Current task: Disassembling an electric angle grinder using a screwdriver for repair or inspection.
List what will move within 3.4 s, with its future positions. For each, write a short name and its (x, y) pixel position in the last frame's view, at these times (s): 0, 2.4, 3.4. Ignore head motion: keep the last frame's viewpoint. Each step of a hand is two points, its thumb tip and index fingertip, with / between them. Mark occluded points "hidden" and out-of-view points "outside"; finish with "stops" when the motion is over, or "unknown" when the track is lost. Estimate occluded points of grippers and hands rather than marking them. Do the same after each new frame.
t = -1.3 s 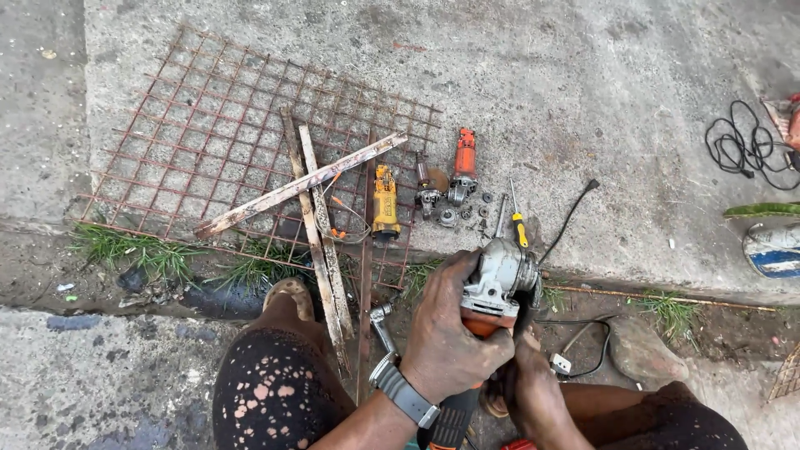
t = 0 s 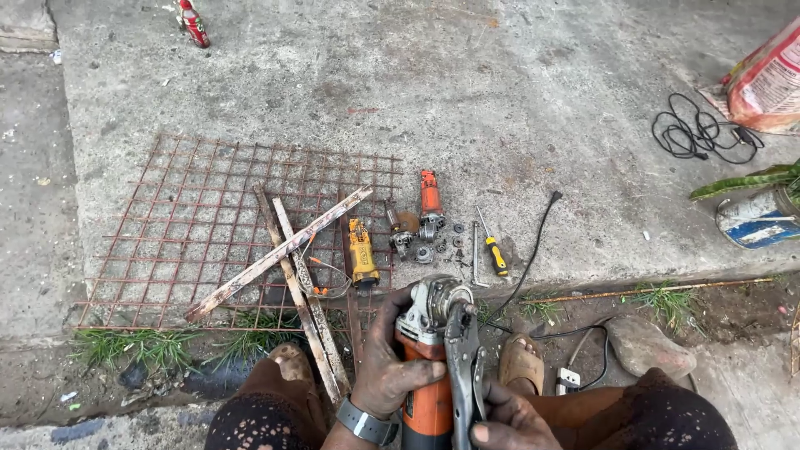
orange and black angle grinder with metal head: (426, 369) (345, 300) (416, 304)
metal locking pliers: (465, 369) (555, 229) (555, 229)
left hand: (443, 372)/(424, 291) (363, 314)/(326, 276) (427, 330)/(402, 265)
right hand: (484, 430)/(460, 397) (492, 238)/(488, 234) (464, 294)/(459, 293)

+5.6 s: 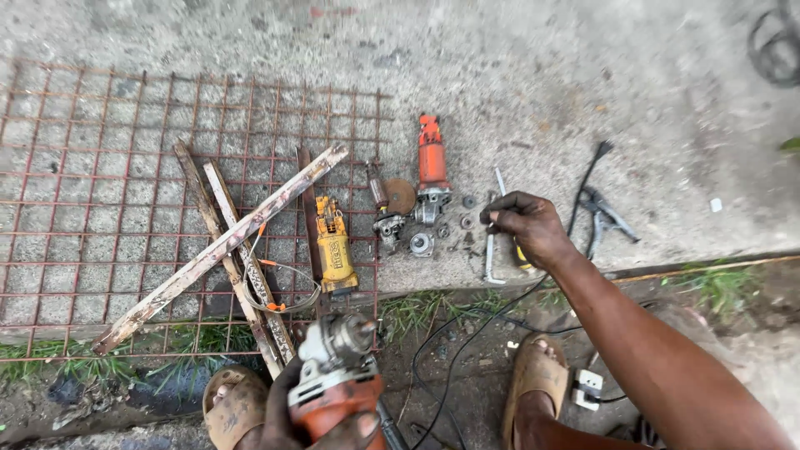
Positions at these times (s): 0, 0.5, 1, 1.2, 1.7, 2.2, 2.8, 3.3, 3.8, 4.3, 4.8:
orange and black angle grinder with metal head: (340, 394) (424, 447) (400, 423) (410, 430) (441, 445) outside outside outside outside outside outside
small dark screw: (489, 226) (599, 410) (530, 383) (511, 381) (557, 444) (595, 389) (576, 393) hidden hidden hidden hidden
left hand: (374, 426)/(316, 357) outside/(393, 361) outside/(369, 350) outside/(384, 357) outside/(419, 367) outside/(427, 378) outside/(435, 368) outside/(434, 368) outside/(434, 355) outside/(427, 353) outside/(423, 355)
right hand: (493, 219)/(489, 212) (610, 413)/(611, 398) (542, 387)/(530, 373) (525, 393)/(520, 379) outside (600, 414)/(616, 393) (589, 423)/(608, 412) outside outside (514, 448)/(491, 438) (489, 435)/(492, 422)

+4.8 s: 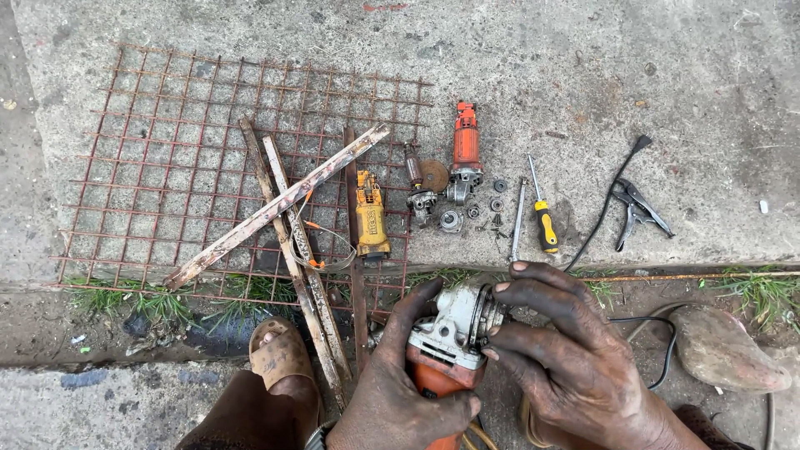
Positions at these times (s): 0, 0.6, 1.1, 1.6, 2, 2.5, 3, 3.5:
orange and black angle grinder with metal head: (445, 365) (440, 364) (438, 372) (434, 383) (404, 371) (394, 341) (391, 349) (394, 395)
yellow and black screwdriver: (544, 215) (544, 215) (544, 215) (544, 215) (544, 215) (544, 215) (583, 178) (696, 406)
left hand: (464, 404)/(438, 288) (460, 404)/(424, 293) (454, 381)/(433, 306) (434, 354)/(427, 312) (385, 347)/(385, 305) (374, 339)/(386, 293) (364, 322)/(376, 284) (373, 348)/(382, 303)
right hand: (489, 355)/(491, 339) (477, 353)/(495, 332) (472, 357)/(486, 317) (455, 354)/(458, 319) (509, 262)/(519, 221) (540, 235)/(563, 228) (588, 200)/(597, 185) outside/(728, 389)

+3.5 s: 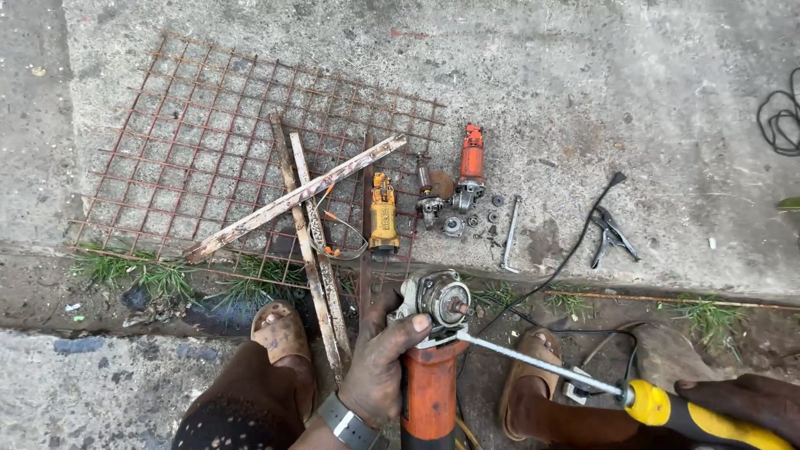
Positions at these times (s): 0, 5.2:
orange and black angle grinder with metal head: (431, 369) (448, 384)
left hand: (419, 324)/(419, 290) (475, 355)/(445, 290)

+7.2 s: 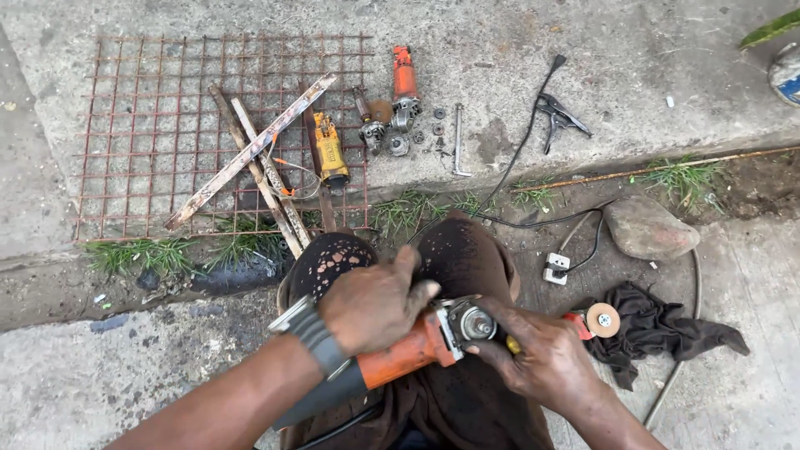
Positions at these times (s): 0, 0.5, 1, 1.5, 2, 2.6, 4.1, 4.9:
orange and black angle grinder with metal head: (394, 356) (379, 352) (365, 354) (360, 358) (358, 353) (361, 351) (367, 352) (368, 352)
yellow and black screwdriver: (511, 342) (507, 326) (559, 314) (612, 303) (596, 292) (590, 304) (556, 261) (538, 251)
left hand: (435, 290)/(408, 275) (430, 327)/(435, 298) (435, 320)/(440, 302) (438, 317)/(442, 302) (440, 317)/(443, 300) (439, 316)/(443, 301) (431, 309)/(439, 302) (436, 309)/(441, 303)

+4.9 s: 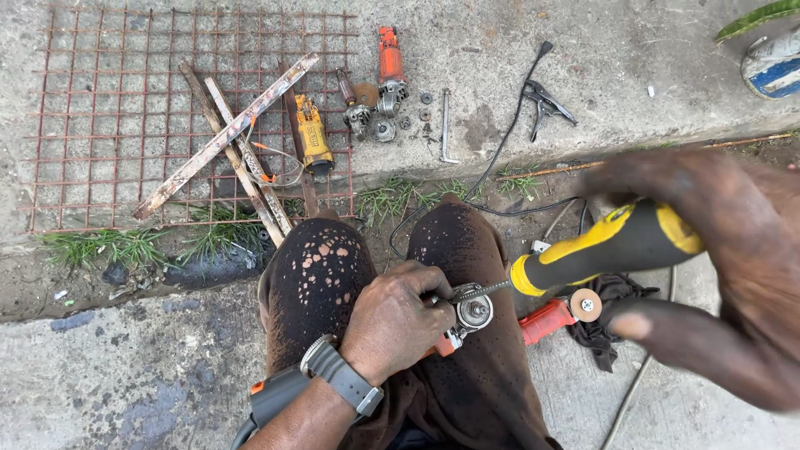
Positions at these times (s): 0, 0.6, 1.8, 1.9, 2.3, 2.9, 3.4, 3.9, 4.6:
orange and black angle grinder with metal head: (369, 357) (371, 354) (379, 351) (378, 350) (378, 349) (378, 348) (394, 350) (409, 329) (361, 292)
yellow and black screwdriver: (569, 260) (563, 269) (578, 257) (578, 266) (571, 279) (569, 283) (589, 309) (623, 325) (520, 352)
left hand: (441, 312)/(445, 306) (441, 308)/(446, 300) (448, 307)/(453, 300) (448, 305)/(451, 302) (446, 307)/(450, 301) (448, 304)/(451, 298) (436, 361)/(423, 277) (426, 347)/(432, 265) (363, 311)/(363, 246)
right hand: (611, 319)/(610, 170) (609, 304)/(596, 238) (598, 273)/(664, 213) (600, 307)/(647, 217) (583, 307)/(664, 233) (635, 316)/(595, 224) (650, 340)/(621, 252) (713, 390)/(708, 306) (555, 394)/(567, 380)

